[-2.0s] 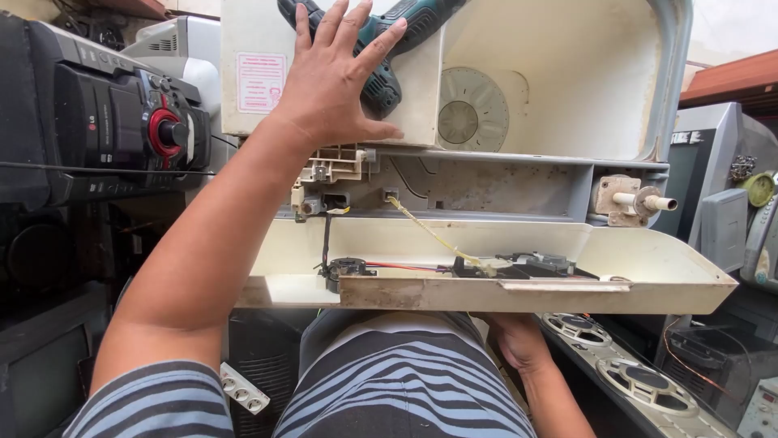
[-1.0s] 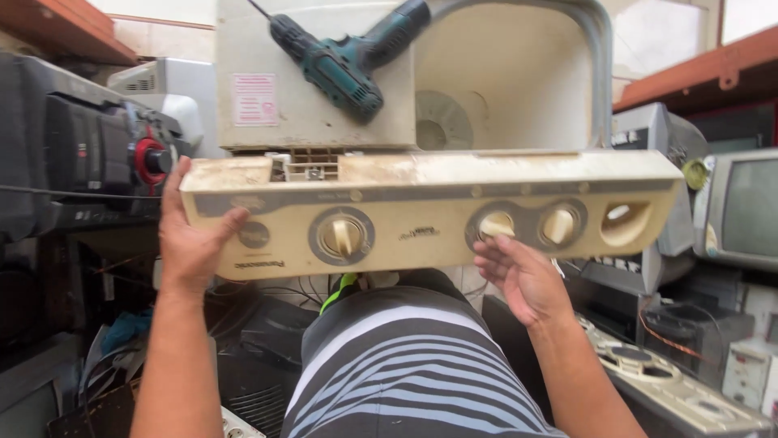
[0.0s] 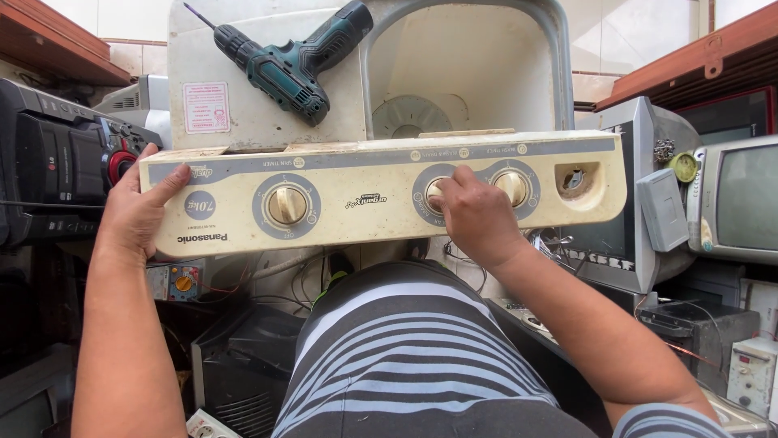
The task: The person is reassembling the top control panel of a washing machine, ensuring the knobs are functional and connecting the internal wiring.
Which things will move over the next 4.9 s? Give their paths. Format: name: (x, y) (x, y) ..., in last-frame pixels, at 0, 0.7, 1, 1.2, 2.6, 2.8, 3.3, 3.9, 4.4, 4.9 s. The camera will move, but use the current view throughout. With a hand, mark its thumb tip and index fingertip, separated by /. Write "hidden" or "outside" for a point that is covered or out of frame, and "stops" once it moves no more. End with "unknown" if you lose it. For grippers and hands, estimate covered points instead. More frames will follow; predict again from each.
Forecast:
round cream selector knob: (440, 195) (538, 183) (573, 178) (579, 175) (569, 171) (569, 170) (563, 166) stops
left hand: (185, 169)/(154, 149) (182, 160)/(122, 147) (421, 195)/(429, 193) (430, 187)/(447, 186) (404, 193)/(390, 167) (426, 200)/(417, 176) (424, 199)/(420, 181) (436, 180)/(445, 183) (434, 173)/(445, 184) (429, 181)/(442, 186)
right hand: (432, 202)/(448, 202) (541, 173)/(535, 168) (578, 174)/(579, 172) (585, 171)/(587, 168) (572, 164)/(579, 162) (572, 163)/(579, 161) (566, 158)/(573, 159) (560, 159)/(567, 156) stops

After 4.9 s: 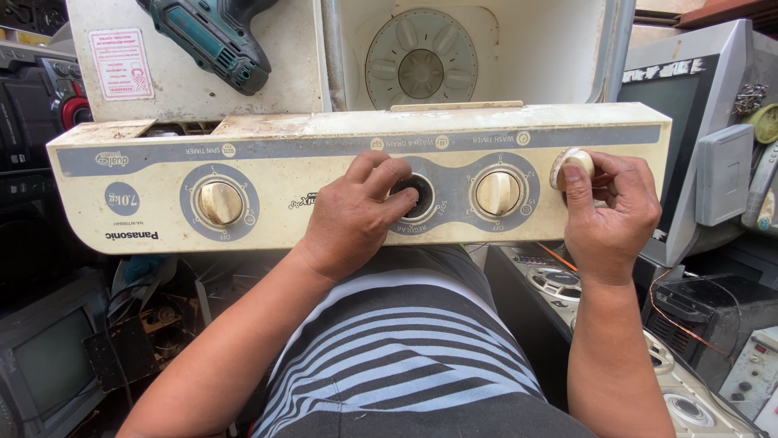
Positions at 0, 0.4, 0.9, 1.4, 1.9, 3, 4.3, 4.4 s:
round cream selector knob: (573, 169) (598, 174) (597, 202) (586, 219) (575, 207) (489, 208) hidden hidden
left hand: (392, 188)/(404, 199) (381, 191)/(407, 200) (401, 190)/(404, 204) (366, 201)/(352, 152) (353, 243)/(339, 180) (348, 238)/(329, 199) (344, 248)/(377, 161) (344, 247)/(377, 160)
right hand: (571, 162)/(583, 160) (618, 169)/(614, 158) (611, 193)/(591, 189) (601, 198)/(581, 190) (590, 201)/(572, 175) (503, 214)/(505, 195) (410, 207)/(414, 207) (408, 207)/(412, 204)

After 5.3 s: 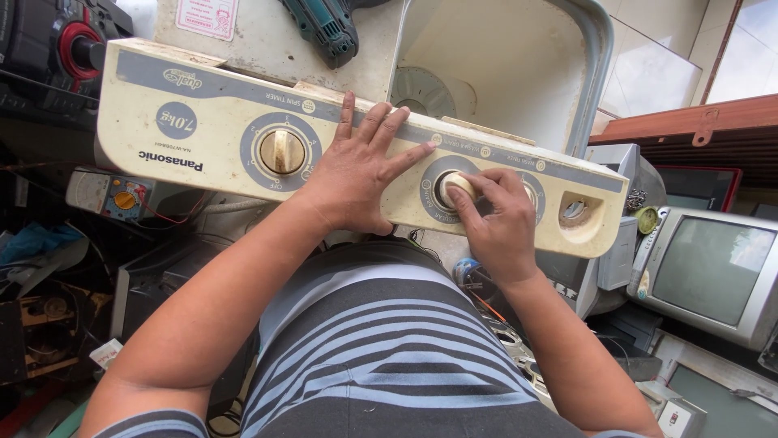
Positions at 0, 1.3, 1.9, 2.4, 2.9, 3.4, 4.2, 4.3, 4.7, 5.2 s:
cream Panasonic washing machine control panel: (374, 164) (378, 184) (393, 178) (390, 168) (385, 158) (377, 155) (387, 161) stops
round cream selector knob: (457, 189) (471, 180) (471, 180) (471, 180) (471, 180) (436, 178) (427, 208) (425, 215) (429, 230) (433, 228)
left hand: (381, 227)/(431, 151) (103, 120)/(138, 100) (122, 103)/(155, 95) (132, 93)/(166, 87) (147, 81)/(168, 87) (149, 84)/(132, 63) (281, 376)/(280, 372) (295, 382)/(296, 378) (281, 400)/(283, 398) (262, 385)/(264, 381)
right hand: (451, 188)/(463, 175) (617, 229)/(598, 211) (620, 210)/(604, 193) (608, 197)/(591, 187) (597, 186)/(587, 190) (441, 165)/(460, 169) (460, 154)/(479, 175) (449, 160)/(480, 174) (461, 180)/(452, 173) (463, 156)/(473, 167)

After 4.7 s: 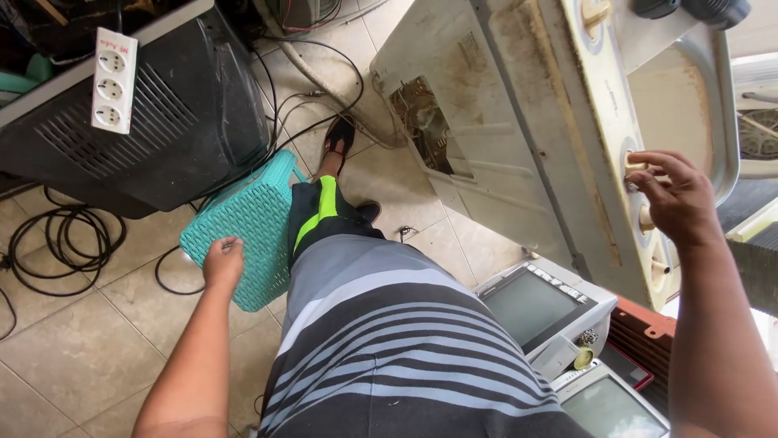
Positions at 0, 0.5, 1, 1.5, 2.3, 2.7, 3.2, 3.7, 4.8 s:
round cream selector knob: (635, 168) (655, 164) (681, 164) (726, 161) (712, 161) (705, 162) (694, 158) (712, 161) (713, 133)
left hand: (238, 240)/(237, 241) (240, 210)/(239, 211) (251, 186)/(243, 182) (254, 184)/(252, 185) (267, 170)/(263, 170) (266, 166)/(263, 165) (253, 182)/(251, 184) (288, 131)/(280, 127) (586, 155)/(619, 134)
right hand: (632, 172)/(627, 162) (664, 152)/(650, 170) (639, 161)/(638, 172) (650, 143)/(660, 184) (637, 156)/(633, 179) (633, 158)/(629, 175) (640, 161)/(634, 174) (641, 165)/(639, 173) (622, 162)/(627, 172)

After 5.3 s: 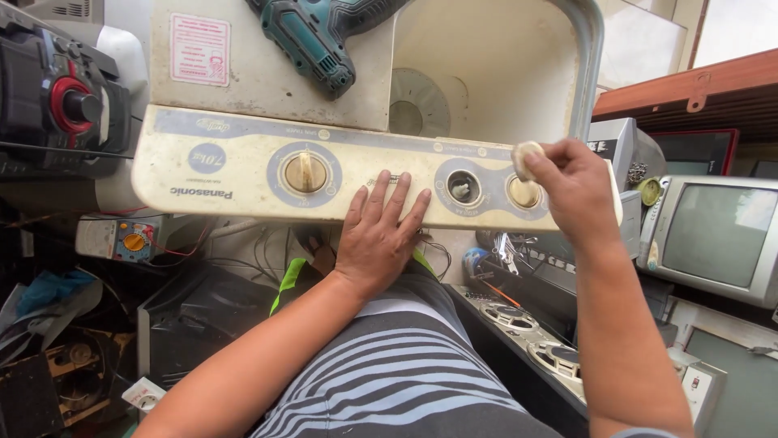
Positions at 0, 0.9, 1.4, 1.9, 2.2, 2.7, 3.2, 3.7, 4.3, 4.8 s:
round cream selector knob: (528, 159) (523, 145) (524, 141) (526, 141) (526, 141) (526, 140) (556, 139) (543, 155) hidden hidden
left hand: (425, 234)/(429, 194) (467, 186)/(457, 186) (467, 185)/(459, 186) (469, 180)/(462, 182) (470, 179)/(461, 180) (473, 178)/(464, 180) (394, 159)/(385, 130) (370, 163)/(358, 148) (373, 159)/(361, 149) (375, 156)/(363, 147)
right hand: (525, 152)/(533, 155) (525, 139)/(530, 144) (527, 134)/(532, 141) (528, 135)/(532, 140) (526, 135)/(532, 139) (528, 134)/(532, 139) (561, 135)/(566, 136) (535, 155)/(546, 140) (462, 181)/(463, 174) (463, 179)/(460, 176)

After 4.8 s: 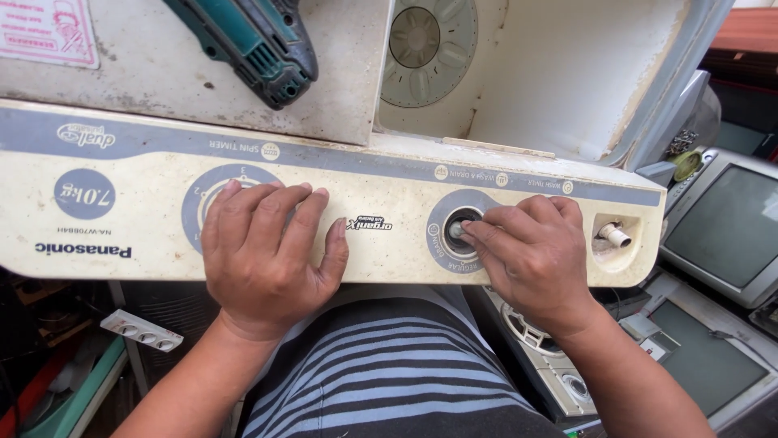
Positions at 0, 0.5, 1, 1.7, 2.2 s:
round cream selector knob: hidden (543, 223) (530, 233) (477, 247) (462, 238)
left hand: (340, 219)/(324, 196) (340, 232)/(324, 207) (335, 236)/(321, 211) (335, 233)/(317, 210) (336, 229)/(317, 208)
right hand: (466, 230)/(464, 226) (558, 195)/(511, 195) (554, 209)/(508, 210) (472, 247)/(481, 230) (454, 241)/(464, 221)

